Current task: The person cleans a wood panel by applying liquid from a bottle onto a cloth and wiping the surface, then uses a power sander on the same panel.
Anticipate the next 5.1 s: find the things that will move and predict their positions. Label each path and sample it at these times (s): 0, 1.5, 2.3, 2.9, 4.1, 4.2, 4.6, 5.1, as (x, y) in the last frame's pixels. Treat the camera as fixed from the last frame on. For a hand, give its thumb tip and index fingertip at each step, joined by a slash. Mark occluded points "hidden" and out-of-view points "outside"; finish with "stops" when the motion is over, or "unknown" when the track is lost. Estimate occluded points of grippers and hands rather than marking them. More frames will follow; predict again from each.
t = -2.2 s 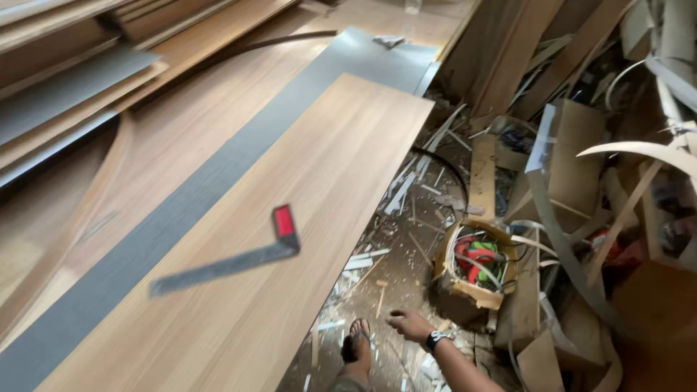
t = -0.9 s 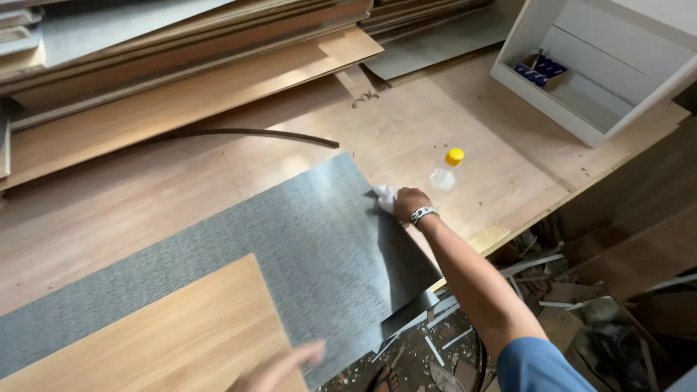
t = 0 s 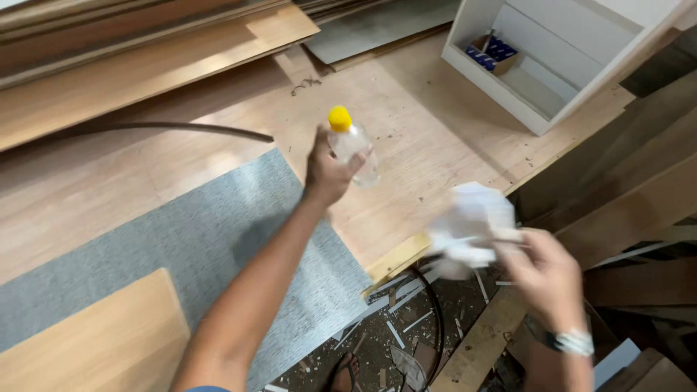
clear plastic bottle with yellow cap: (353, 147) outside outside outside outside outside outside outside
white cloth rag: (470, 226) outside outside outside outside outside outside outside
left hand: (367, 148)/(338, 131) outside outside outside outside outside outside outside
right hand: (500, 246)/(501, 236) outside outside outside outside outside outside outside

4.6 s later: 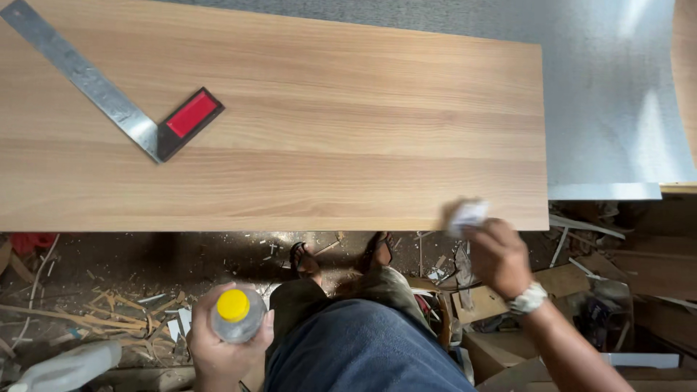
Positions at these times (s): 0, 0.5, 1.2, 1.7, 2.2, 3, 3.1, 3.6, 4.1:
clear plastic bottle with yellow cap: (237, 313) (295, 298) (426, 263) (456, 263) (466, 256) (455, 258) (452, 257) (444, 266) (407, 287)
white cloth rag: (467, 217) (479, 215) (527, 215) (533, 225) (532, 228) (547, 223) (525, 219) (545, 222) (546, 227)
left hand: (270, 312)/(231, 290) (322, 305)/(313, 272) (446, 271)/(421, 231) (473, 274)/(456, 225) (478, 273)/(471, 221) (471, 271)/(457, 223) (470, 271)/(451, 223) (463, 279)/(439, 234) (429, 294)/(397, 251)
right hand: (480, 234)/(466, 230) (483, 237)/(482, 230) (524, 235)/(517, 232) (531, 232)/(533, 224) (535, 238)/(538, 231) (548, 232)/(547, 230) (515, 232)/(516, 227) (543, 241)/(548, 235) (546, 248)/(551, 235)

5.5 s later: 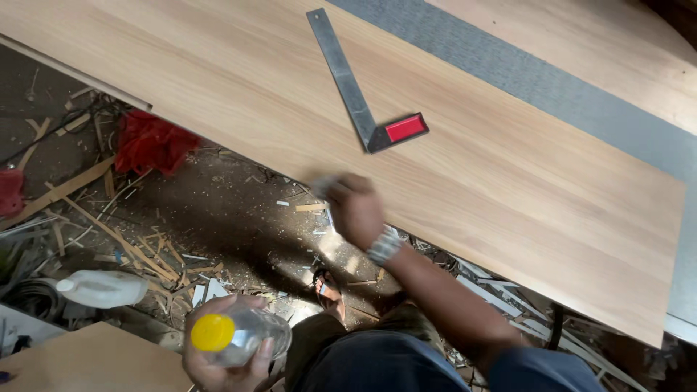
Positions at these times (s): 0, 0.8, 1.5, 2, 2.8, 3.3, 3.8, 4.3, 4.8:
clear plastic bottle with yellow cap: (242, 335) (175, 291) (101, 246) outside outside outside outside outside (85, 143)
white cloth rag: (325, 187) (425, 235) (424, 239) (155, 113) (249, 156) (197, 130) (236, 148) (192, 128) (261, 159)
left hand: (269, 336)/(233, 300) (202, 290)/(159, 256) (129, 246)/(92, 221) (26, 164)/outside outside outside outside (12, 143)/(17, 84) (96, 166)/(104, 113)
right hand: (325, 190)/(321, 194) (423, 246)/(411, 241) (430, 251)/(424, 240) (152, 119)/(160, 126) (259, 154)/(236, 153) (199, 140)/(189, 134) (240, 164)/(233, 150) (203, 151)/(188, 137) (270, 181)/(261, 170)

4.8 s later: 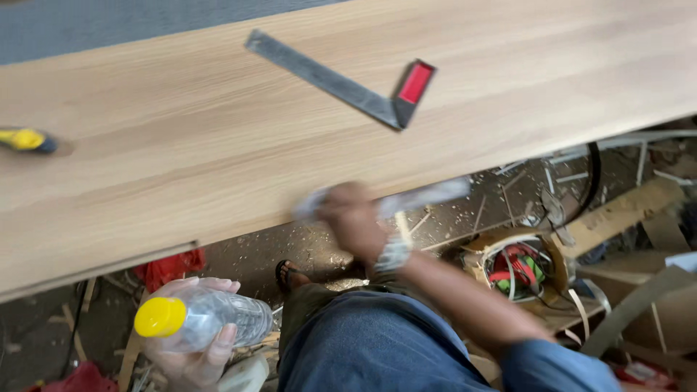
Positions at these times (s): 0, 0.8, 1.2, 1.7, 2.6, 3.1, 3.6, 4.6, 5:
clear plastic bottle with yellow cap: (205, 319) (244, 109) stops
white cloth rag: (313, 205) (600, 134) (544, 149) (434, 177) (229, 236) hidden hidden (275, 231) (464, 185)
left hand: (231, 328)/(191, 282) (271, 105)/(220, 80) (336, 201)/(297, 192) (325, 217)/(312, 208) (202, 266)/(187, 255) (364, 221)/(353, 215) (285, 241)/(274, 231) (242, 269)/(222, 262) (326, 237)/(305, 223)
right hand: (335, 216)/(320, 213) (597, 141)/(607, 141) (536, 156)/(537, 158) (439, 191)/(439, 184) (249, 256)/(228, 247) unknown

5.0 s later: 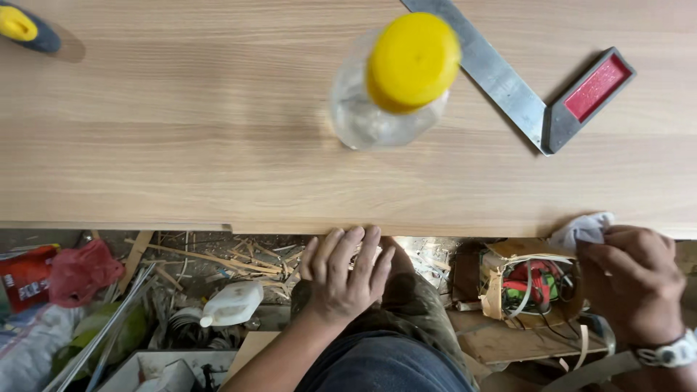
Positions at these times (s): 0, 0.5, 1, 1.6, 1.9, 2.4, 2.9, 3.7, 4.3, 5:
white cloth rag: (580, 232) (570, 238) (550, 235) (245, 223) (282, 223) outside outside (366, 222) (223, 200) (171, 181)
left hand: (393, 253)/(374, 231) (395, 240)/(391, 219) (349, 241)/(338, 218) (208, 228)/(209, 207) (232, 233)/(219, 223) (523, 235)/(520, 203) (547, 226)/(539, 202) (215, 206)/(204, 199) (40, 266)/(20, 260) outside
right hand: (585, 241)/(581, 248) (571, 241)/(569, 246) (545, 250)/(551, 249) (265, 243)/(244, 235) (288, 236)/(274, 226) outside outside (373, 229)/(367, 216) (234, 213)/(223, 209) (203, 203)/(159, 186)

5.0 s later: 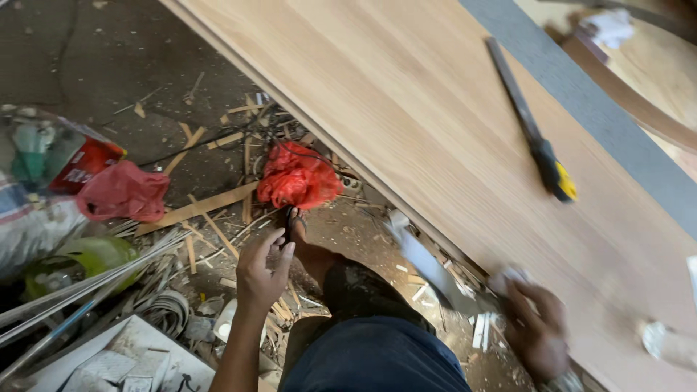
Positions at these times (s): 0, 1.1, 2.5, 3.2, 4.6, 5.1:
white cloth rag: (504, 281) outside (171, 17) (212, 38) outside outside
left hand: (291, 247)/(284, 230) (139, 74)/(140, 62) outside outside outside outside
right hand: (509, 306)/(510, 285) outside (163, 20)/(155, 16) (204, 38)/(214, 34) outside outside

